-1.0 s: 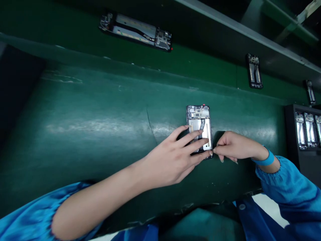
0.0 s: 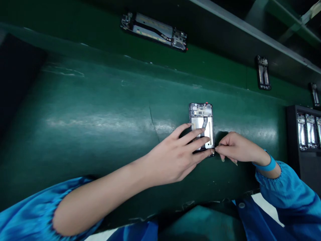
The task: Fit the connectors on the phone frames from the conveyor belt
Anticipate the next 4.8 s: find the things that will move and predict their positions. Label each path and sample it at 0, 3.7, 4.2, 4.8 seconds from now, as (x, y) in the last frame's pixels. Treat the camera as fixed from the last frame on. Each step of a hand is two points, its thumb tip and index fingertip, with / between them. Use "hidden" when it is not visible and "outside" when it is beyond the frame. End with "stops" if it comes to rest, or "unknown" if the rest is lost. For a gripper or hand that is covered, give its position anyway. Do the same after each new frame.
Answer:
open phone frame with black flex cable: (202, 130) (270, 74) stops
open phone frame with black flex cable: (154, 31) (221, 128) (224, 125) (203, 141)
right hand: (217, 152)/(222, 161) (202, 137)/(210, 135) (206, 136)/(212, 136) (208, 145)/(217, 142)

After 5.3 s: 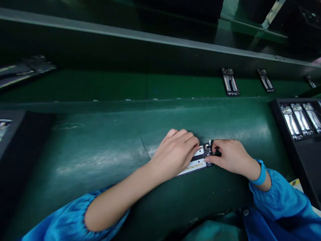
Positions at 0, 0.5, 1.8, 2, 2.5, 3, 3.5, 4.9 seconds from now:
open phone frame with black flex cable: (187, 161) (185, 159) (186, 161) (186, 160) (185, 161) (186, 161) (186, 160) (179, 146)
left hand: (199, 145)/(196, 149) (202, 150)/(200, 153) (204, 144)/(203, 146) (206, 143)/(203, 146) (203, 168)/(206, 150) (204, 168)/(207, 149) (204, 168)/(207, 148) (197, 171)/(202, 161)
right hand: (206, 160)/(215, 153) (210, 151)/(215, 161) (210, 150)/(214, 159) (209, 149)/(219, 158) (219, 150)/(217, 151) (212, 143)/(215, 151) (213, 144)/(215, 152) (217, 166)/(224, 177)

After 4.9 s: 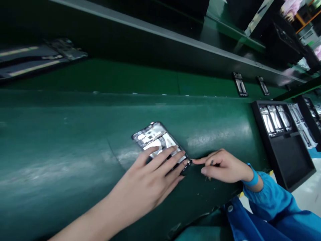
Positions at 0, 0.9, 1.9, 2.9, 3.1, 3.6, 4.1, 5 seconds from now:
open phone frame with black flex cable: (161, 147) (175, 140) (175, 139) (175, 139) (175, 140) (176, 139) (175, 139) (174, 141)
left hand: (181, 173)/(188, 162) (172, 177)/(186, 162) (172, 172)/(186, 161) (173, 173)/(186, 161) (174, 172)/(187, 161) (174, 172)/(187, 160) (174, 172)/(187, 160) (173, 147)/(188, 134)
right hand: (204, 166)/(211, 177) (187, 128)/(193, 136) (191, 150)/(197, 159) (191, 150)/(196, 157) (190, 146)/(197, 154) (191, 148)/(197, 156) (193, 155)/(199, 165) (191, 155)/(199, 168)

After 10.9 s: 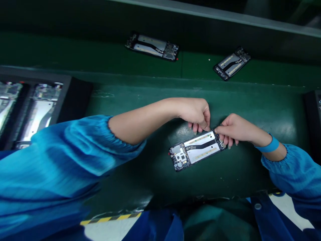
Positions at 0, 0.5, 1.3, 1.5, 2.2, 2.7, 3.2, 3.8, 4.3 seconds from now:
open phone frame with black flex cable: (197, 149) (197, 150) (200, 149) (201, 150) (201, 149) (201, 149) (201, 149) (201, 149) (203, 151)
left hand: (208, 131)/(207, 133) (208, 131)/(208, 132) (199, 142)/(208, 135) (200, 142)/(209, 136) (200, 144)/(210, 134) (201, 144)/(210, 134) (200, 143)/(209, 135) (201, 145)/(211, 134) (210, 160)/(204, 133)
right hand: (216, 134)/(221, 142) (216, 134)/(221, 143) (214, 132)/(218, 142) (215, 133)/(218, 142) (215, 132)/(220, 142) (216, 133)/(220, 142) (215, 133)/(219, 142) (212, 134)/(221, 144) (218, 122)/(220, 131)

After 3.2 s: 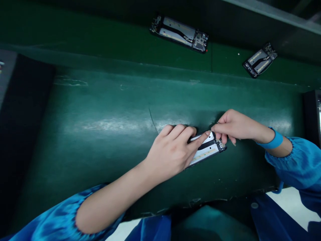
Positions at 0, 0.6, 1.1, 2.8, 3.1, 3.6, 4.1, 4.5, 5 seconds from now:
open phone frame with black flex cable: (199, 149) (199, 149) (202, 152) (268, 42) stops
open phone frame with black flex cable: (260, 60) (260, 60) (260, 60) hidden (271, 113) stops
open phone frame with black flex cable: (180, 33) (180, 33) (180, 33) (192, 117) (194, 132) (194, 144) stops
left hand: (198, 143)/(207, 133) (198, 145)/(209, 133) (207, 160)/(201, 131) (199, 121)/(209, 96) (205, 128)/(200, 113) (213, 136)/(209, 139) (217, 137)/(213, 140) (217, 137)/(213, 141) (215, 135)/(212, 141)
right hand: (214, 131)/(218, 141) (211, 133)/(220, 144) (218, 120)/(219, 130) unknown

